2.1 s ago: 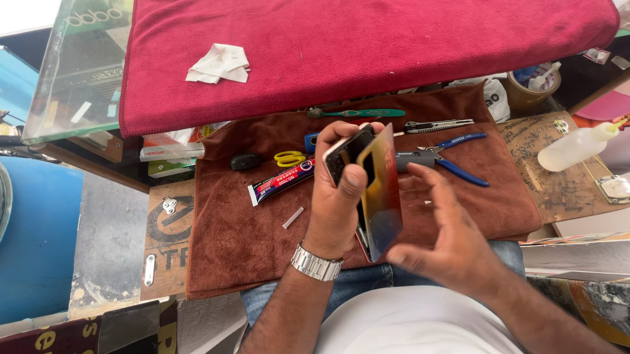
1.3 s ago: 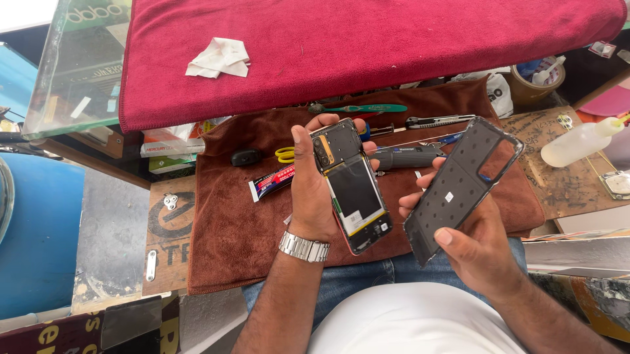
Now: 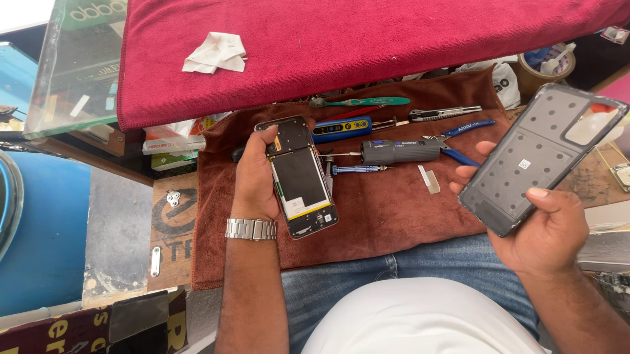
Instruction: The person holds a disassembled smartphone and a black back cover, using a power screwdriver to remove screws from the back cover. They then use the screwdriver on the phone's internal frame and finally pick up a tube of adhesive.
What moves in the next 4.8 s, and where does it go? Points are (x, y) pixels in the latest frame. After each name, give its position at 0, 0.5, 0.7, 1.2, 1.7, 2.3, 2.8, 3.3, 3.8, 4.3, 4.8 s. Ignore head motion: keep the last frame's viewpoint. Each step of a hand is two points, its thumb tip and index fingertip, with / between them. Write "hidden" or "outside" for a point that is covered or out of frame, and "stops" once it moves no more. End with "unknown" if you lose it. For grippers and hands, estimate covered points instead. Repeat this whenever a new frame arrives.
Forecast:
opened smartphone body: (297, 177) (376, 175) (372, 192) (369, 213) stops
black phone back cover: (539, 159) (496, 166) (485, 164) (410, 177) (355, 158) (276, 87) (271, 95) (259, 74) (302, 67) (326, 70) (306, 90)
grey power screwdriver: (399, 151) (399, 151) (399, 151) (399, 151) (399, 151) (362, 155) (377, 237) (435, 262) (451, 220) (422, 223) (425, 224)
left hand: (272, 124)/(307, 124) (345, 155)/(332, 150) (344, 184)/(327, 167) (376, 166)/(363, 138) (296, 124)/(303, 108) (232, 127)/(220, 121) (217, 133)/(208, 106) (217, 129)/(218, 122) (282, 134)/(256, 98) (321, 149)/(291, 101) (324, 152)/(329, 112)
right hand: (528, 190)/(503, 134) (515, 180)/(498, 156) (494, 181)/(483, 157) (423, 189)/(403, 177) (416, 135)/(417, 122) (375, 167)/(365, 133) (399, 212)/(393, 199) (481, 205)/(417, 182) (459, 208)/(472, 137) (454, 205)/(469, 140) (451, 210)/(467, 143)

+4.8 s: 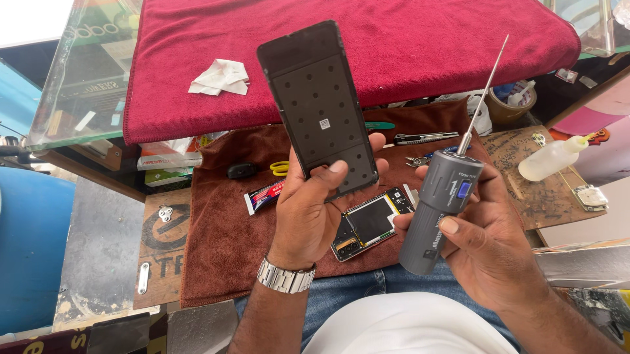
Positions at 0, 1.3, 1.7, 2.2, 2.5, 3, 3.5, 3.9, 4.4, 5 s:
black phone back cover: (318, 110) (246, 141) (245, 142) (243, 145) (247, 146) (251, 146) (253, 145) (266, 143) (269, 143) (271, 141)
grey power screwdriver: (440, 211) (403, 294) (401, 294) (399, 296) (399, 296) (399, 291) (410, 279) (418, 270) stops
left hand: (333, 165)/(336, 130) (209, 179)/(302, 143) (208, 186)/(306, 147) (205, 191)/(304, 149) (206, 190)/(305, 150) (211, 187)/(304, 150) (212, 184)/(306, 148) (222, 177)/(319, 144) (227, 172)/(323, 138) (229, 176)/(329, 138)
right hand: (445, 217)/(455, 160) (396, 303)/(402, 255) (397, 302)/(402, 253) (393, 302)/(397, 255) (393, 301)/(400, 254) (398, 300)/(402, 255) (404, 289)/(410, 252) (412, 279)/(416, 244) stops

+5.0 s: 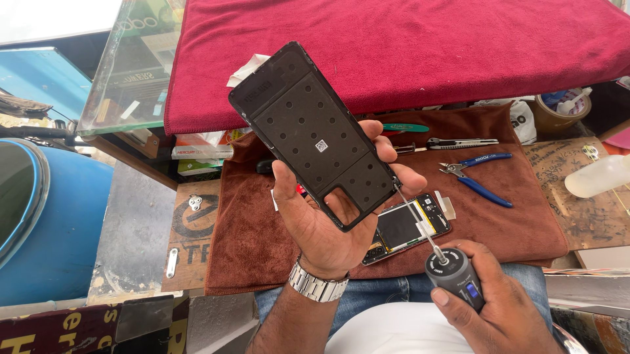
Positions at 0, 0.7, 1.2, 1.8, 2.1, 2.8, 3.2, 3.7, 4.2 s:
black phone back cover: (314, 136) (310, 135) (312, 134) (312, 133) (312, 132) (312, 132) (320, 135) (329, 137) (334, 135)
left hand: (271, 168)/(372, 136) (267, 168)/(372, 137) (270, 168)/(374, 138) (270, 167)/(374, 138) (270, 169)/(373, 135) (271, 166)/(375, 138) (276, 165)/(380, 137) (284, 162)/(387, 141) (290, 159)/(395, 148)

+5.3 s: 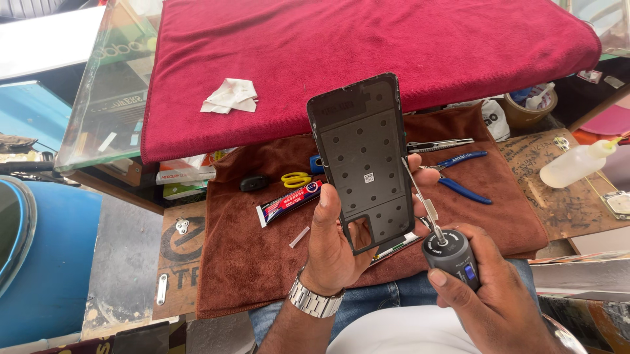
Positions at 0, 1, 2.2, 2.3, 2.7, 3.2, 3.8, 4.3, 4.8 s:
black phone back cover: (361, 163) (386, 172) (408, 229) (407, 246) (406, 194) (284, 176) (292, 177) (296, 178) (298, 179)
grey power screwdriver: (452, 262) (469, 256) (524, 250) (549, 243) (498, 261) (467, 298) (445, 304) (447, 298) (453, 291)
left hand: (320, 187)/(402, 158) (339, 186)/(417, 180) (354, 209)/(412, 177) (369, 212)/(419, 191) (284, 187)/(400, 162) (258, 198)/(312, 140) (265, 198)/(324, 145) (269, 199)/(332, 147) (271, 197)/(334, 150)
right hand: (438, 270)/(443, 240) (457, 263)/(457, 233) (513, 235)/(508, 206) (549, 234)/(537, 199) (513, 234)/(479, 206) (449, 311)/(457, 259) (432, 313)/(437, 266) (436, 305)/(442, 267) (438, 298)/(448, 263)

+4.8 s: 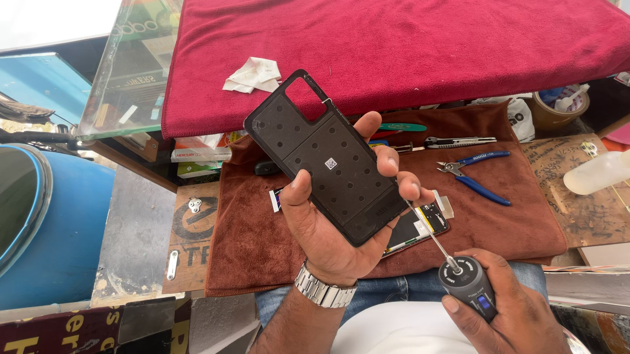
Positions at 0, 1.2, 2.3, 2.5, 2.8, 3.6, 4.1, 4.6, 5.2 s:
black phone back cover: (329, 158) (325, 155) (345, 152) (353, 158) (361, 160) (394, 175) (414, 186) (422, 191) (422, 198)
grey power screwdriver: (469, 287) (465, 291) (471, 283) (471, 282) (471, 281) (478, 274) (488, 271) (491, 271) (495, 270)
left hand: (301, 175)/(369, 131) (300, 173)/(363, 131) (317, 161)/(398, 135) (326, 166)/(407, 144) (338, 170)/(414, 155) (384, 192)/(448, 170) (424, 235)/(466, 162) (431, 238)/(472, 173) (411, 253)/(466, 176)
right hand: (453, 293)/(464, 260) (449, 296)/(458, 263) (457, 289)/(469, 257) (457, 290)/(468, 258) (458, 286)/(471, 254) (464, 279)/(470, 249) (470, 275)/(477, 243) (476, 274)/(480, 245) (480, 278)/(487, 245)

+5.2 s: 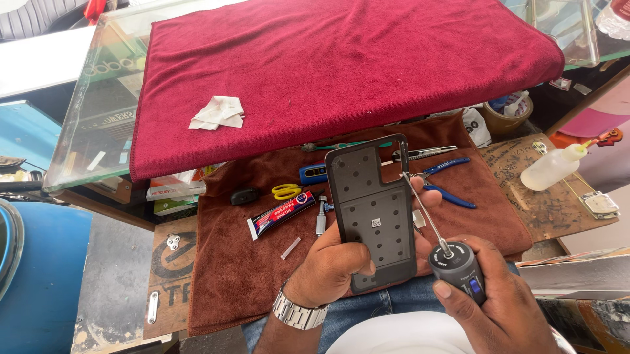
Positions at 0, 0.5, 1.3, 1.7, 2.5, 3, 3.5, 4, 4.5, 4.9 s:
opened smartphone body: (363, 238) (363, 238) (363, 238) (363, 238) (363, 238) (363, 238) (363, 238) (375, 241) (331, 218) (288, 258)
black phone back cover: (372, 213) (380, 221) (408, 263) (403, 265) (386, 245) (276, 227) (279, 249) (265, 253) stops
grey power screwdriver: (458, 272) (464, 267) (537, 257) (512, 256) (486, 277) (488, 263) (463, 262) (463, 268) (486, 296) (473, 314)
left hand: (366, 266)/(410, 189) (368, 268)/(408, 209) (381, 249)/(412, 233) (385, 239)/(420, 217) (357, 221)/(397, 188) (262, 220)/(281, 206) (289, 228)/(274, 200) (374, 272)/(363, 221) (341, 227)/(364, 171) (339, 205)/(385, 207)
right hand: (443, 282)/(450, 249) (451, 277)/(455, 244) (534, 256)/(518, 210) (516, 249)/(489, 210) (471, 275)/(473, 242) (473, 252)/(474, 229) (452, 252)/(448, 229) (456, 258)/(448, 234) (493, 296)/(463, 258) (468, 326)/(459, 279)

